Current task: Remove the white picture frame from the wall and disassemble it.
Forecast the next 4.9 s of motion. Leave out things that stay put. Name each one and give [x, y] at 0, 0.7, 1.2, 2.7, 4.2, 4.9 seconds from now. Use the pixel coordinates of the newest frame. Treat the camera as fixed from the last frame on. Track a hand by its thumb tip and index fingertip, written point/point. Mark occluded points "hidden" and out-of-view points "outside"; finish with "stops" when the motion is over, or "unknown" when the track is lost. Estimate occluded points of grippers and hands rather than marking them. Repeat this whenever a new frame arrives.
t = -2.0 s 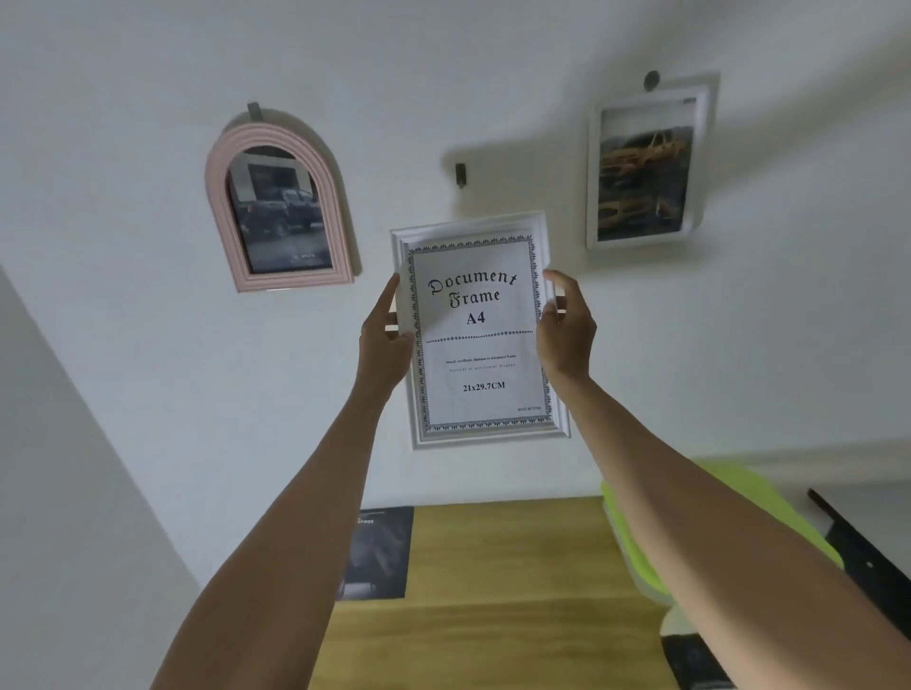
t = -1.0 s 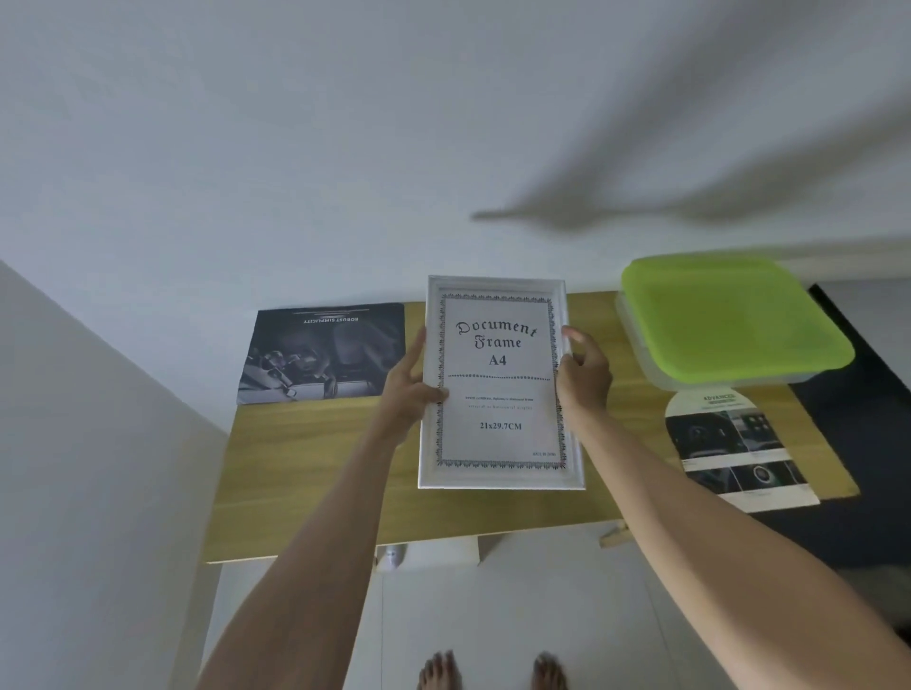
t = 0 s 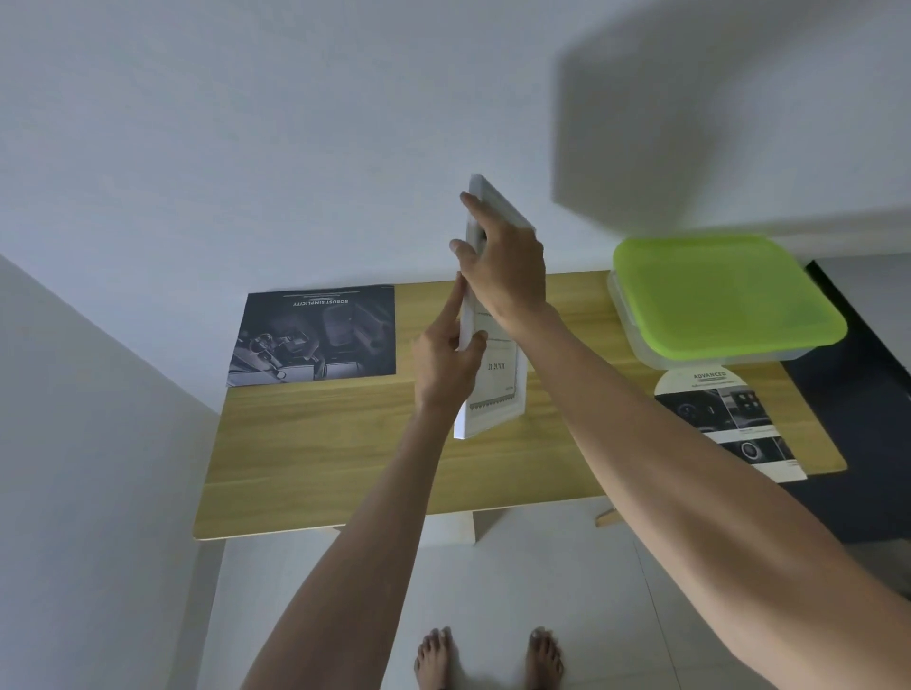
white A4 picture frame: [494, 320] [507, 333] [493, 380] [478, 409] [468, 411] [468, 411]
brown backing board: hidden [508, 336] [499, 381] [482, 411] [495, 396] [602, 401]
white 'Document Frame A4' paper insert: [497, 341] hidden hidden hidden [466, 410] [466, 410]
left hand: [472, 339]/[455, 279] [467, 323]/[441, 290] [451, 381]/[419, 344] [464, 444]/[417, 410] [461, 488]/[400, 405] [573, 430]/[537, 404]
right hand: [460, 233]/[470, 187] [572, 263]/[567, 212] [536, 354]/[546, 316] [513, 413]/[527, 398] [527, 403]/[544, 369] [620, 404]/[637, 380]

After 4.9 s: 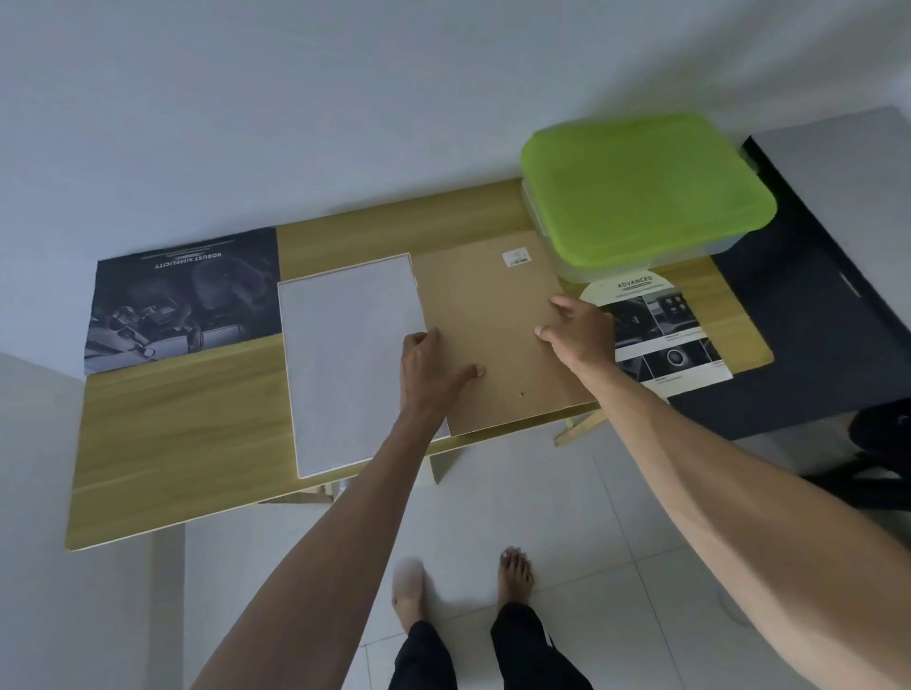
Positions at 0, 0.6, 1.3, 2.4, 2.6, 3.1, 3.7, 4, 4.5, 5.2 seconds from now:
white 'Document Frame A4' paper insert: [359, 363] [359, 363] [359, 363] [358, 347] [358, 341] [361, 253] [343, 320] [329, 348] [411, 342] [658, 344]
left hand: [481, 365]/[443, 341] [496, 369]/[460, 349] [399, 353]/[368, 332] [356, 368]/[330, 361] [344, 367]/[324, 361] [316, 331]/[284, 335] [273, 355]/[253, 301] [229, 374]/[232, 309] [324, 355]/[321, 316] [601, 360]/[578, 322]
right hand: [532, 328]/[551, 299] [537, 337]/[550, 309] [495, 324]/[499, 301] [394, 345]/[399, 308] [390, 337]/[385, 307] [386, 270]/[390, 228] [418, 292]/[441, 258] [420, 316]/[420, 293] [507, 335]/[508, 298] [780, 341]/[764, 302]

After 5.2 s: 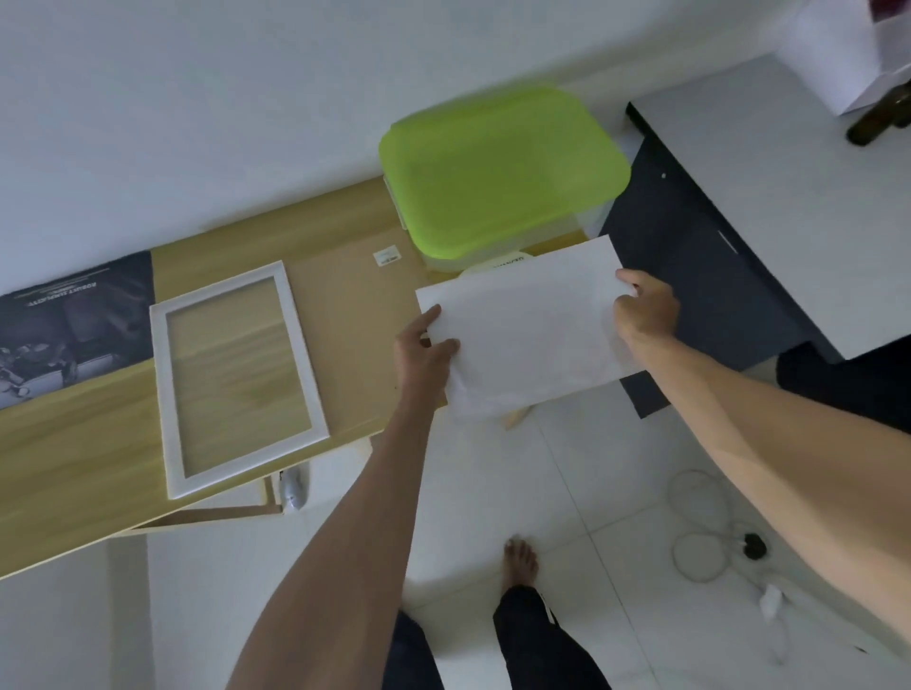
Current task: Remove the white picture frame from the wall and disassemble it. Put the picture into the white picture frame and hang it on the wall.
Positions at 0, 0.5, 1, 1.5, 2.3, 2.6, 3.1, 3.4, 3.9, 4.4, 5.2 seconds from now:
white 'Document Frame A4' paper insert: [531, 324] [538, 306] [543, 309] [560, 307] stops
dark car picture print: [71, 327] [71, 327] [71, 327] [71, 327] [71, 327] [71, 327] [75, 332] [65, 330] [35, 335] outside [133, 317]
left hand: [457, 348]/[438, 313] [474, 323]/[448, 299] [471, 328]/[469, 319] [425, 303]/[393, 286] [6, 363]/outside outside outside outside outside outside [39, 316]/[34, 281]
right hand: [634, 308]/[622, 271] [630, 284]/[619, 253] [619, 287]/[619, 258] [580, 265]/[572, 241] [185, 311]/[178, 285] [97, 341]/[109, 304] [99, 342]/[112, 307] [94, 343]/[108, 310] [86, 341]/[96, 315] [19, 337]/[62, 300] [173, 274]/[155, 238]

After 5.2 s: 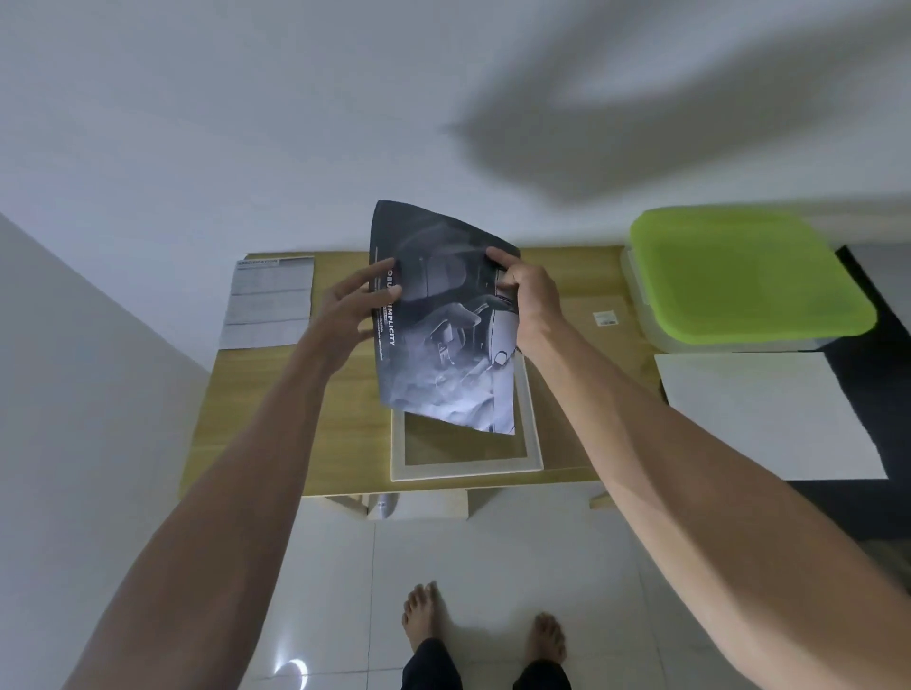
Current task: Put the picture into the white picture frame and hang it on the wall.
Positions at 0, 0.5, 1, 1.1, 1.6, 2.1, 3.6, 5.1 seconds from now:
brown backing board: [605, 363] [605, 363] [605, 363] [605, 363] [605, 363] [605, 363] [596, 381] [449, 377]
dark car picture print: [446, 316] [463, 390] [462, 386] [463, 384] [460, 380] [464, 381] [464, 381] hidden
left hand: [398, 296]/[398, 265] [424, 378]/[400, 344] [433, 380]/[407, 346] [434, 380]/[408, 350] [431, 377]/[405, 345] [467, 359]/[445, 332] [588, 379]/[554, 348] [429, 385]/[398, 363]
right hand: [499, 292]/[488, 258] [510, 360]/[512, 336] [499, 368]/[512, 345] [497, 367]/[510, 344] [490, 366]/[507, 342] [531, 349]/[549, 326] [636, 390]/[650, 357] [480, 387]/[497, 352]

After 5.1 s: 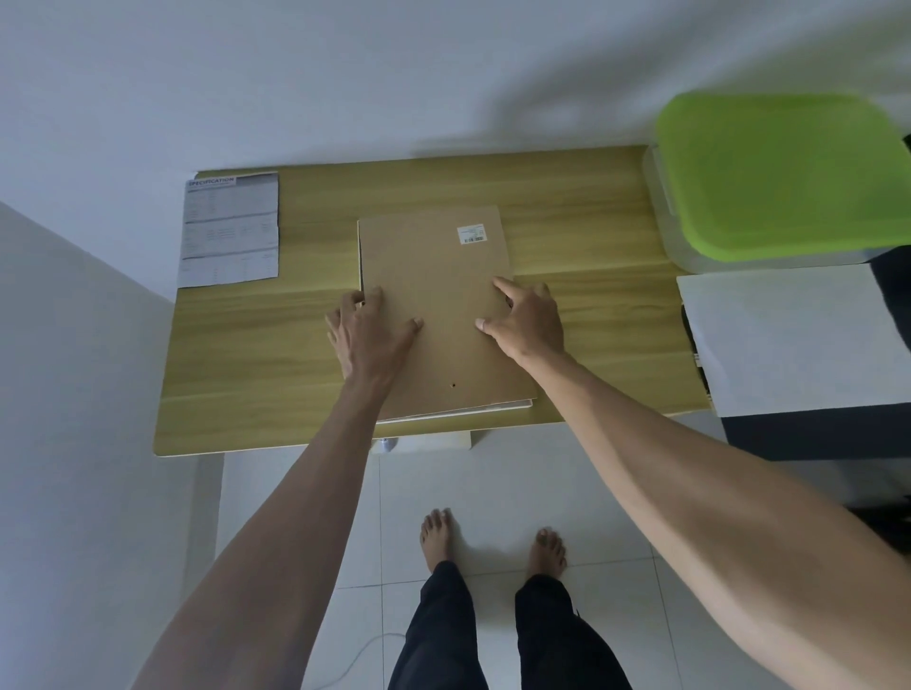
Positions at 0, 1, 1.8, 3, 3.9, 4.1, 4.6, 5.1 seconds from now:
white A4 picture frame: [441, 317] [441, 317] [441, 317] [442, 312] [476, 195] [504, 150] [499, 71] outside
brown backing board: [441, 309] [438, 316] [441, 309] [441, 310] [468, 195] [492, 151] [514, 183] hidden
left hand: [419, 319]/[382, 296] [411, 330]/[373, 302] [415, 335]/[372, 292] [416, 355]/[372, 299] [440, 282]/[416, 210] [476, 222]/[428, 140] [536, 16]/outside outside
right hand: [477, 320]/[496, 278] [474, 338]/[499, 291] [473, 338]/[503, 283] [480, 349]/[506, 309] [541, 247]/[556, 148] [558, 228]/[572, 111] [540, 205]/[545, 74] [616, 14]/outside

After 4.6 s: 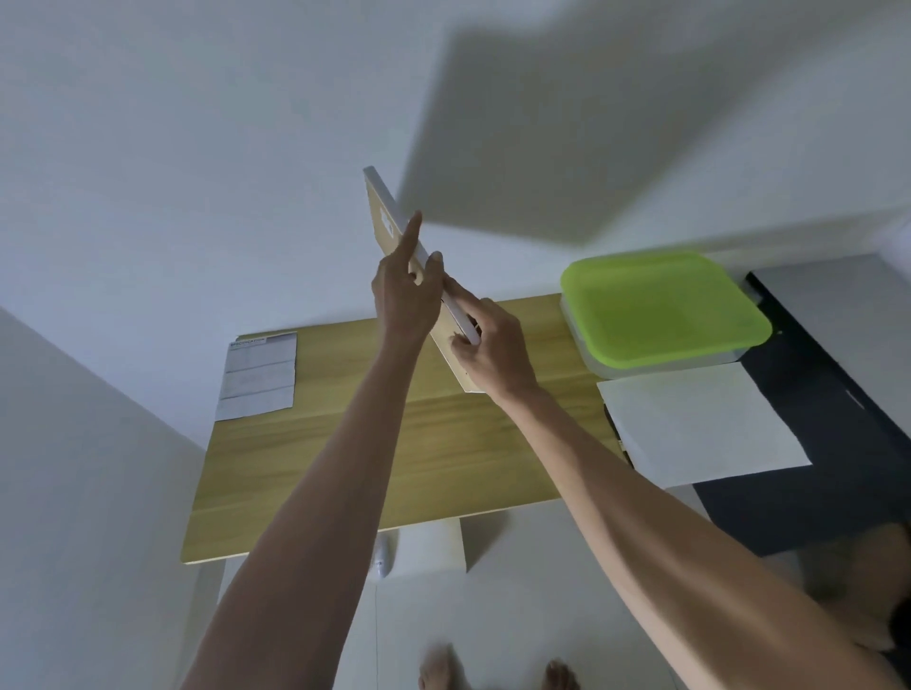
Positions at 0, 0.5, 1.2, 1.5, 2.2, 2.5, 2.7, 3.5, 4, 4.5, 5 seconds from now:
white A4 picture frame: [424, 279] [393, 246] [426, 142] [417, 24] outside outside outside outside outside stops
dark car picture print: hidden [397, 245] [426, 140] [416, 21] outside outside outside outside outside stops
left hand: [437, 257]/[421, 215] [321, 253]/[306, 196] [324, 114]/[292, 56] [309, 6]/outside outside outside outside outside [331, 23]/outside outside outside
right hand: [461, 341]/[450, 277] [475, 253]/[491, 231] [525, 141]/[540, 93] [529, 7]/outside outside outside outside outside outside outside outside

